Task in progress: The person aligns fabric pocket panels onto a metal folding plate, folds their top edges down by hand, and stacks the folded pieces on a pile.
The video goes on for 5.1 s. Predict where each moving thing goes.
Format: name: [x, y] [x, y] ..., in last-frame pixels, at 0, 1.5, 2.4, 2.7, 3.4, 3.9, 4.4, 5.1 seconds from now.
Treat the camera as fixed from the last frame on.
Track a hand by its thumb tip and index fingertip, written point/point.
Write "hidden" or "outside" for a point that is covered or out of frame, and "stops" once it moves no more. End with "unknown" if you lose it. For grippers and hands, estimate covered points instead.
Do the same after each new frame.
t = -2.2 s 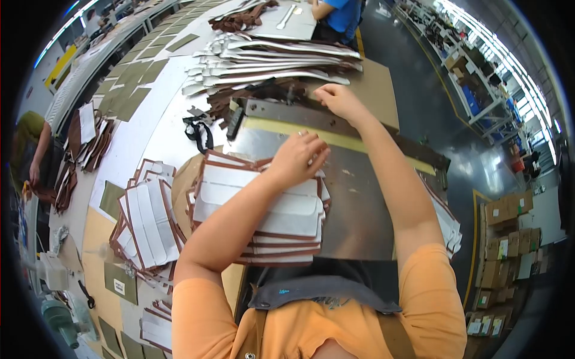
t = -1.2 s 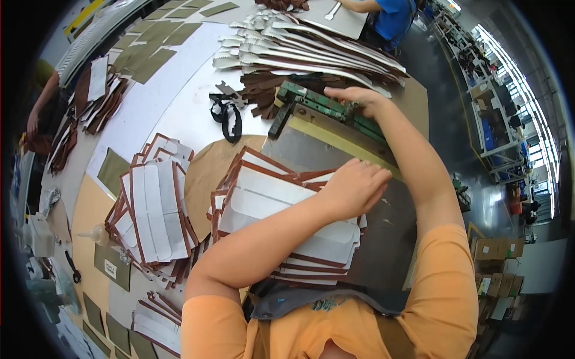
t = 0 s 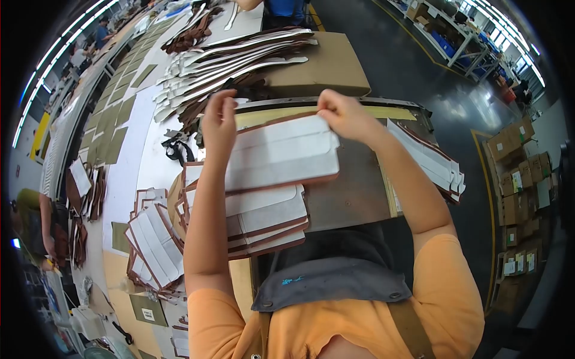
white pocket panel with brown edges: [279, 154] [299, 131] [300, 141] [310, 88] [296, 127] [296, 129] [291, 130] [298, 130]
left hand: [231, 100]/[235, 94] [272, 131]/[270, 118] [262, 117]/[255, 98] [251, 103]/[246, 87] [281, 135]/[279, 119] [280, 134]/[280, 118] [278, 128]/[269, 110] [253, 112]/[244, 105]
right hand: [321, 112]/[324, 111] [338, 130]/[331, 113] [302, 121]/[304, 114] [328, 94]/[326, 100] [328, 126]/[324, 114] [326, 127]/[323, 115] [285, 118]/[280, 112] [352, 112]/[350, 101]

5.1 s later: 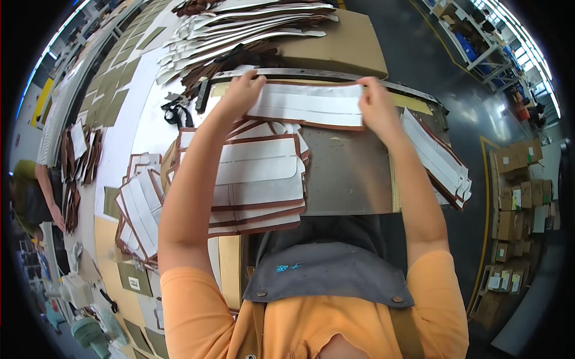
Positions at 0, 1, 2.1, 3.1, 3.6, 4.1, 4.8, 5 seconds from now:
white pocket panel with brown edges: [307, 105] [433, 152] stops
white pocket panel with brown edges: [243, 173] [290, 107] [303, 107] [300, 109] [319, 82] [300, 102] stops
left hand: [261, 80]/[252, 71] [262, 104]/[261, 88] [279, 103]/[274, 87] [268, 103]/[259, 83] [254, 74]/[250, 62] [277, 103]/[277, 86] [282, 104]/[280, 91] [281, 105]/[280, 92]
right hand: [368, 94]/[368, 82] [330, 82]/[332, 84] [350, 108]/[344, 93] [303, 89]/[306, 84] [341, 94]/[336, 99] [333, 104]/[331, 91] [337, 103]/[332, 91] [318, 95]/[314, 82]

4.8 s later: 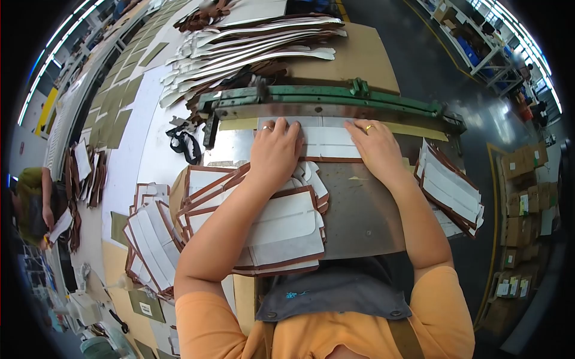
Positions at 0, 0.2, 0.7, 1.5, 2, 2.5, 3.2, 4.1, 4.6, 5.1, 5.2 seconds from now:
white pocket panel with brown edges: [318, 139] [316, 136] [310, 137] [444, 159] [451, 191] stops
left hand: [298, 140]/[295, 126] [297, 141]/[295, 127] [294, 135]/[276, 114] [275, 118]/[266, 117] [270, 115]/[268, 114] [258, 104]/[262, 99] [399, 197]/[410, 187] [420, 210]/[435, 202] [417, 209]/[425, 190] [410, 198]/[419, 175] [410, 195]/[419, 173]
right hand: [355, 139]/[350, 125] [337, 131]/[331, 116] [318, 125]/[314, 119] [495, 168]/[499, 153] [352, 164]/[350, 148] [280, 158]/[282, 147] [446, 219]/[447, 209] [442, 219]/[442, 208] [443, 217]/[444, 209] [435, 168]/[433, 152] [440, 160]/[438, 145]

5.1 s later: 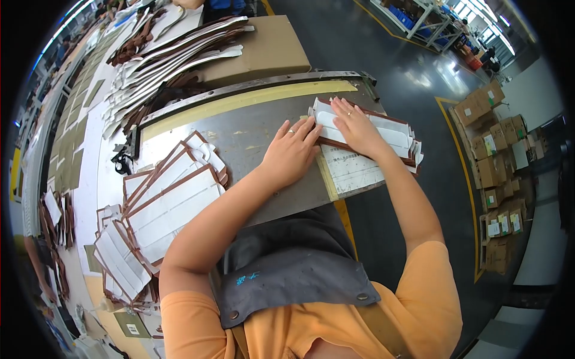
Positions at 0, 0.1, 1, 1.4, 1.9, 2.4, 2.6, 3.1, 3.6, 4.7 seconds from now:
white pocket panel with brown edges: [177, 214] [177, 214] [176, 218] [198, 129] [209, 122] [210, 120] [211, 122] [201, 125] [203, 130] [208, 119]
left hand: [315, 150]/[318, 126] [313, 147]/[315, 123] [164, 169]/[173, 157] [166, 125]/[166, 119] [191, 132]/[186, 116] [189, 130]/[185, 115] [190, 132]/[184, 118] [187, 133]/[183, 121] [185, 132]/[176, 117] [197, 134]/[194, 118]
right hand: [338, 115]/[336, 102] [342, 106]/[340, 94] [206, 180]/[205, 172] [242, 90]/[246, 85] [251, 111]/[249, 99] [257, 114]/[251, 98] [261, 116]/[249, 100] [210, 109]/[202, 101] [215, 111]/[214, 105] [248, 115]/[244, 102]

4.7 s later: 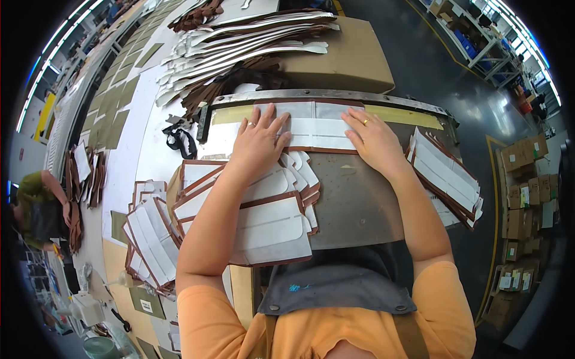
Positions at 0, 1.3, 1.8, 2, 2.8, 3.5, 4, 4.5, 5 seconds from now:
white pocket panel with brown edges: [313, 127] [304, 129] [314, 128] [330, 128] [446, 174] stops
white pocket panel with brown edges: [248, 231] [248, 231] [248, 231] [248, 231] [251, 236] [312, 130] stops
left hand: [287, 135]/[284, 115] [286, 128]/[271, 107] [280, 123]/[265, 103] [267, 109]/[250, 91] [262, 168]/[260, 176] [282, 127]/[277, 100] [286, 128]/[280, 108] [285, 131]/[281, 116] [279, 132]/[278, 118]
right hand: [349, 131]/[346, 115] [311, 116]/[303, 107] [368, 117]/[367, 107] [398, 117]/[395, 103] [298, 202]/[298, 197] [363, 102]/[365, 96] [359, 127]/[359, 112] [365, 133]/[358, 115] [297, 110]/[291, 101]

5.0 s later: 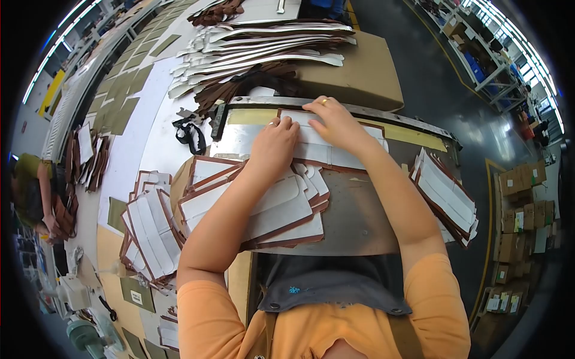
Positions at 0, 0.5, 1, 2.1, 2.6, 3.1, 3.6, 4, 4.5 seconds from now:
white pocket panel with brown edges: [329, 142] [328, 144] [343, 122] [332, 138] [326, 137] [315, 138] [332, 141] [443, 196] [443, 196]
left hand: [295, 139]/[295, 125] [295, 139]/[289, 115] [289, 112]/[285, 93] [307, 140]/[301, 119] [302, 143]/[301, 125] [303, 134]/[288, 112] [287, 118]/[277, 110] [272, 155]/[269, 149] [288, 165]/[276, 158]
right hand: [314, 120]/[309, 110] [359, 133]/[361, 127] [348, 152]/[343, 157] [363, 145]/[363, 127] [331, 128]/[328, 114] [338, 124]/[337, 119] [390, 138]/[392, 125] [477, 184]/[478, 173] [298, 168]/[296, 162]

